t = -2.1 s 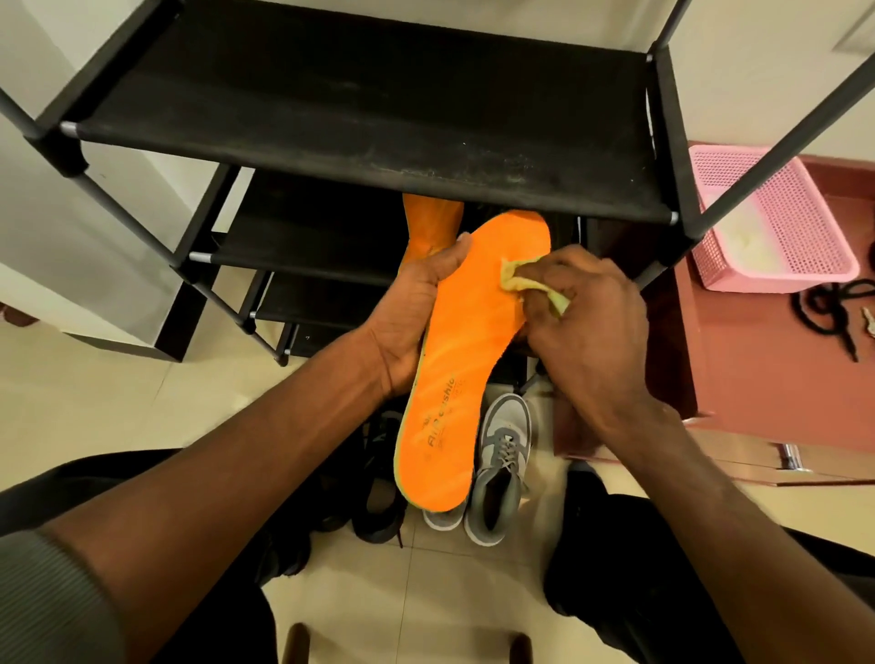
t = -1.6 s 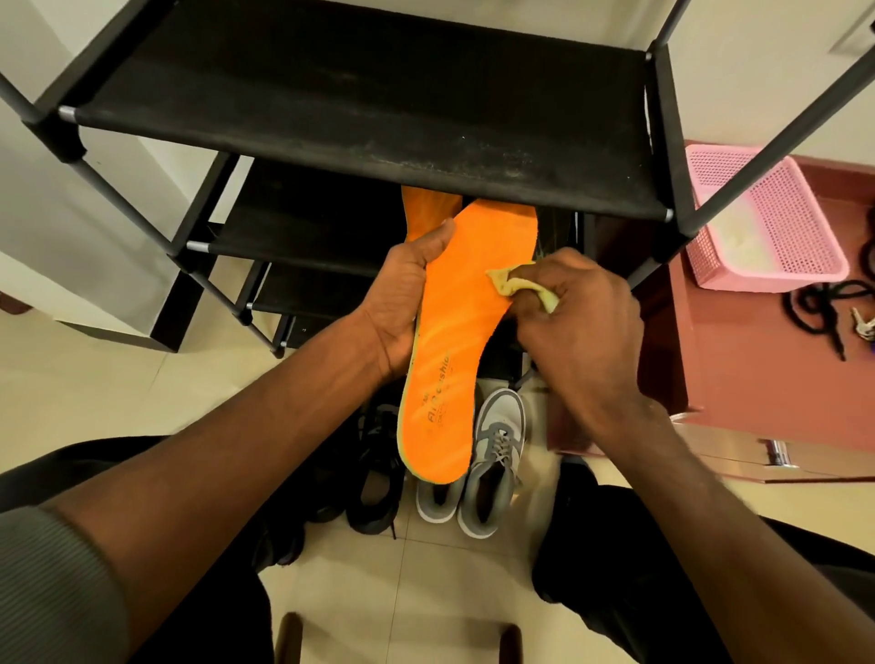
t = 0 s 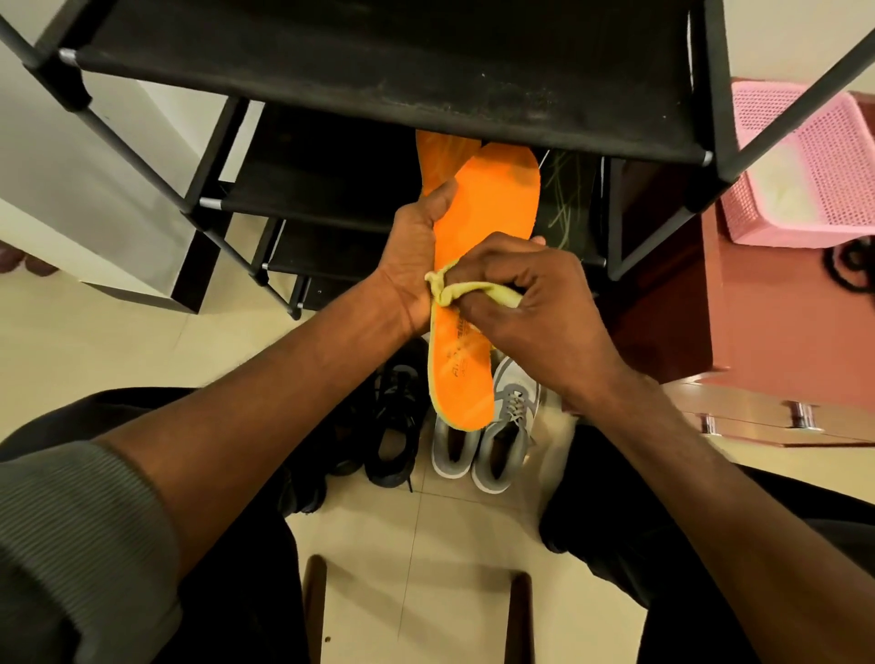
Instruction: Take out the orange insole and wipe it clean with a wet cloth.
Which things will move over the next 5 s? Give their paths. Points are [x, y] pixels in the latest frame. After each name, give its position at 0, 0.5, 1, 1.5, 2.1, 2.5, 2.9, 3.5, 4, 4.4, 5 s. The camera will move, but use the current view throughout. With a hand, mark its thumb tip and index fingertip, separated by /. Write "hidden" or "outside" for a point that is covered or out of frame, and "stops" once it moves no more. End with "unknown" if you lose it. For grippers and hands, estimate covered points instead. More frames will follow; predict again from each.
orange insole: [468, 274] [486, 291] [503, 331] [476, 308] [476, 304] [481, 312] [468, 287] [462, 284] [468, 293] [486, 307] [476, 319]
yellow cloth: [465, 289] [500, 250] [570, 207] [477, 286] [499, 269] [581, 217] [508, 264] [466, 295] [475, 283] [568, 230] [559, 211]
left hand: [466, 185]/[505, 215] [493, 196]/[528, 231] [507, 210]/[570, 248] [471, 193]/[533, 237] [485, 191]/[550, 239] [493, 215]/[528, 239] [462, 193]/[500, 217] [462, 192]/[506, 218] [466, 204]/[511, 227] [484, 204]/[527, 215] [492, 195]/[542, 230]
right hand: [468, 295]/[446, 287] [506, 258]/[487, 238] [576, 212]/[565, 188] [481, 290]/[459, 275] [504, 270]/[480, 257] [583, 219]/[570, 192] [511, 268]/[492, 243] [471, 297]/[448, 282] [477, 285]/[459, 266] [567, 241]/[557, 210] [564, 224]/[550, 190]

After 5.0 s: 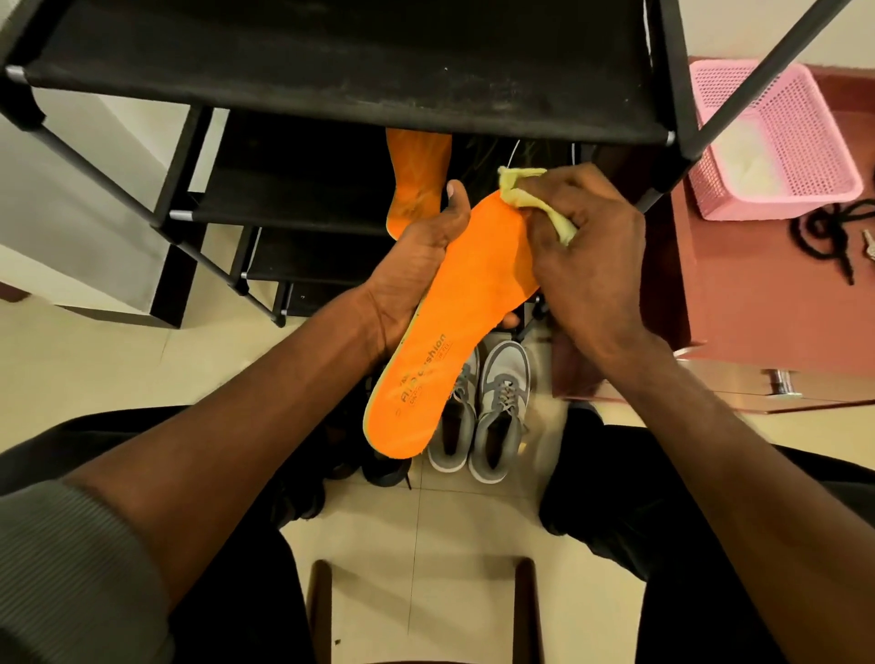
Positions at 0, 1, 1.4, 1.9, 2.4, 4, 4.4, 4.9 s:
orange insole: [457, 312] [482, 240] [484, 240] [486, 238] [470, 235] [471, 236] [464, 231] [457, 225]
yellow cloth: [530, 199] [497, 245] [460, 270] [475, 259] [446, 281] [421, 299] [429, 301] [457, 296]
left hand: [463, 187]/[515, 219] [463, 209]/[499, 225] [463, 213]/[509, 234] [464, 218]/[496, 235] [470, 216]/[484, 231] [450, 221]/[479, 246] unknown
right hand: [536, 212]/[520, 179] [499, 247]/[484, 224] [461, 275]/[440, 258] [483, 262]/[460, 245] [451, 285]/[429, 273] [428, 306]/[409, 292] [436, 310]/[415, 298] [463, 299]/[438, 285]

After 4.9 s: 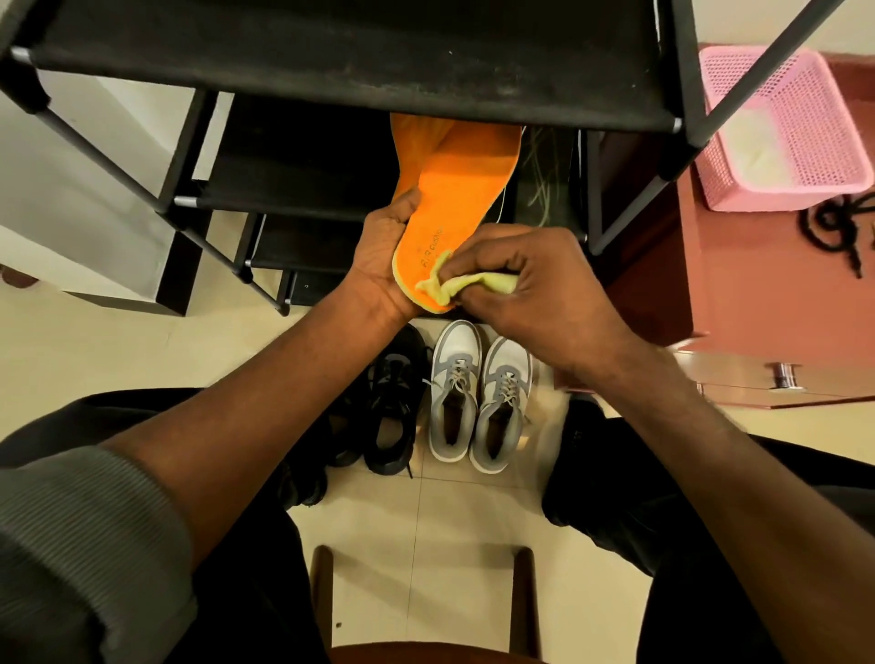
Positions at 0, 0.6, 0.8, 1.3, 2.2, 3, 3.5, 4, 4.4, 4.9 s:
orange insole: [461, 213] [453, 207] [472, 211] [503, 255] [503, 249] [473, 227] [474, 227] [474, 227] [473, 243] [481, 294]
yellow cloth: [459, 283] [473, 270] [492, 248] [563, 206] [495, 235] [441, 296] [452, 305] [496, 246] [492, 252] [539, 212]
right hand: [465, 287]/[441, 273] [475, 273]/[457, 258] [497, 250]/[479, 233] [569, 207]/[556, 182] [504, 235]/[477, 217] [447, 299]/[421, 289] [459, 309]/[436, 300] [497, 249]/[483, 234] [496, 253]/[478, 236] [536, 216]/[525, 190]

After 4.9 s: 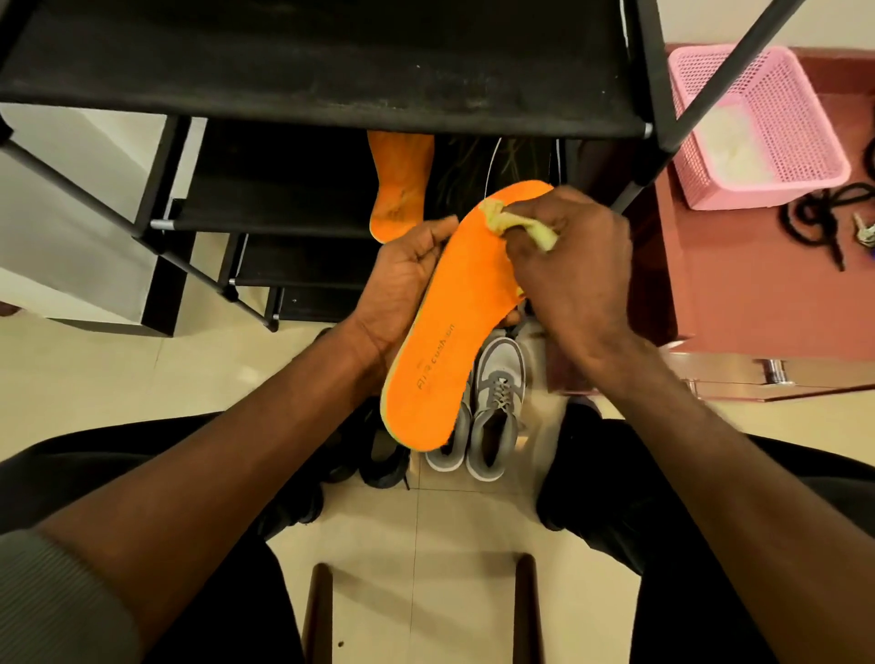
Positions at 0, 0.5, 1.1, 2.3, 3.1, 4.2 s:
orange insole: [459, 308] [458, 324] [437, 295] [454, 306] [312, 277] [282, 156]
yellow cloth: [514, 222] [538, 206] [469, 269] [538, 212] [382, 299] [376, 248]
left hand: [456, 232]/[489, 249] [465, 224]/[511, 247] [424, 204]/[463, 222] [447, 209]/[488, 231] [316, 193]/[332, 213] [289, 214]/[291, 217]
right hand: [512, 226]/[500, 201] [536, 210]/[528, 180] [472, 271]/[451, 250] [545, 213]/[531, 187] [364, 306]/[353, 283] [360, 242]/[367, 225]

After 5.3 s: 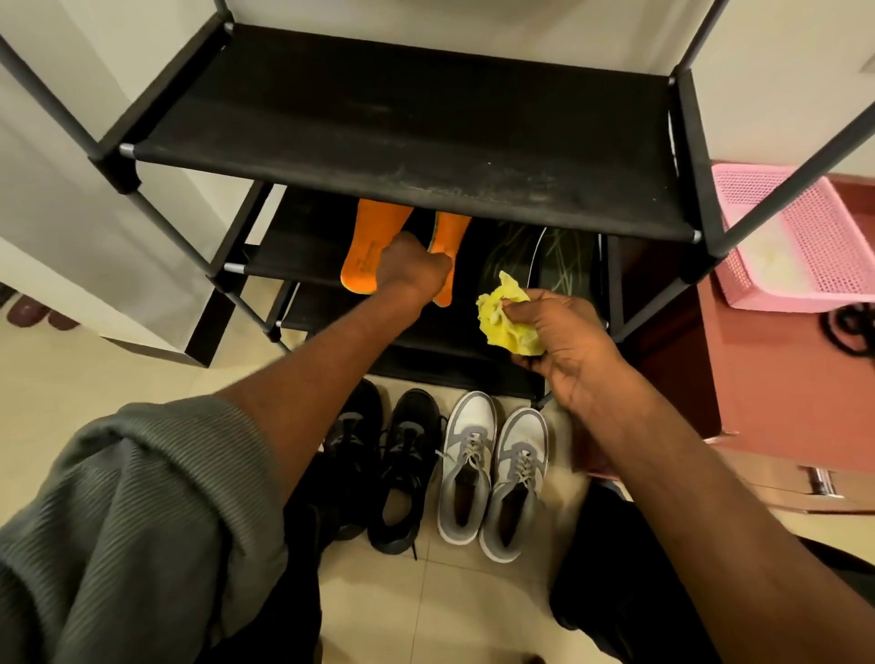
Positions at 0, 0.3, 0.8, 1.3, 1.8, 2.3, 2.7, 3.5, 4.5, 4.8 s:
orange insole: [450, 235] [416, 260] [470, 341] [461, 356] [461, 398] [473, 400] [468, 401] [462, 399] [442, 405] [442, 414]
yellow cloth: [507, 315] [509, 310] [518, 347] [511, 354] [489, 327] [501, 322] [511, 286] [514, 296] [491, 318] [499, 321]
left hand: [446, 255]/[425, 258] [422, 288]/[413, 287] [495, 406]/[476, 381] [442, 271]/[470, 286] [447, 256]/[506, 298] [469, 262]/[530, 305] [475, 260]/[531, 291] [469, 263]/[525, 300] [470, 274]/[537, 315] [482, 291]/[534, 323]
right hand: [500, 309]/[504, 296] [512, 316]/[514, 285] [489, 348]/[501, 324] [487, 355]/[494, 332] [498, 332]/[489, 304] [487, 317]/[510, 300] [511, 304]/[521, 268] [535, 303]/[528, 274] [519, 320]/[499, 297] [526, 326]/[504, 300]

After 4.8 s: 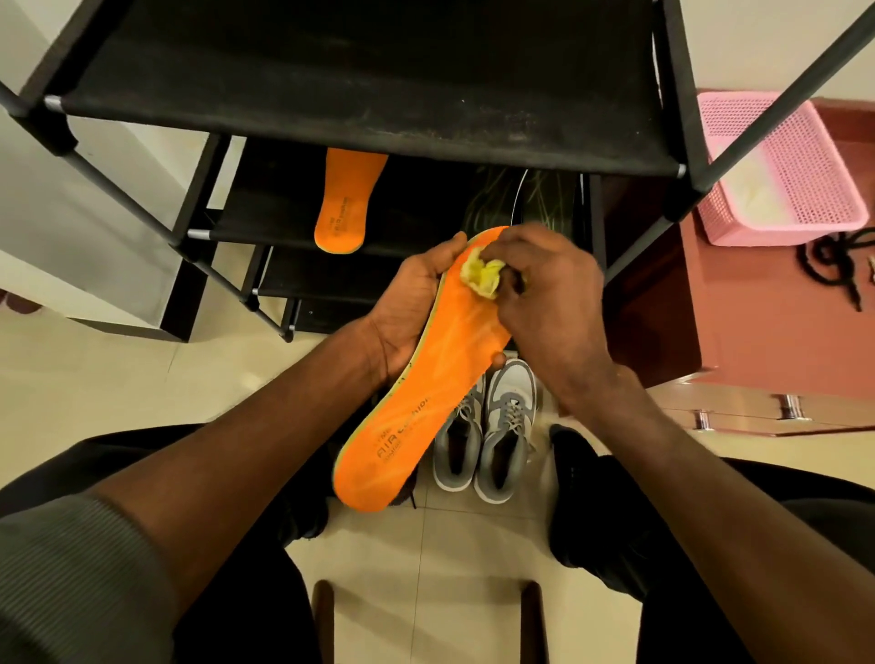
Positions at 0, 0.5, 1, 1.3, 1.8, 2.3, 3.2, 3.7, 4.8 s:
orange insole: [431, 370] [431, 366] [430, 374] [439, 378] [428, 377] [435, 363] [435, 364] [453, 348] [447, 357]
yellow cloth: [483, 272] [463, 296] [491, 269] [497, 262] [480, 270] [454, 285] [491, 253] [509, 247] [490, 247]
left hand: [464, 242]/[518, 272] [458, 237]/[512, 273] [471, 249]/[519, 278] [479, 251]/[523, 281] [476, 252]/[521, 287] [464, 239]/[507, 264] [468, 236]/[518, 270] [456, 224]/[517, 253] [475, 227]/[531, 250]
right hand: [510, 276]/[487, 250] [493, 292]/[466, 273] [517, 269]/[492, 245] [523, 261]/[500, 237] [508, 265]/[485, 243] [488, 275]/[457, 257] [522, 255]/[496, 228] [535, 249]/[515, 222] [519, 252]/[497, 223]

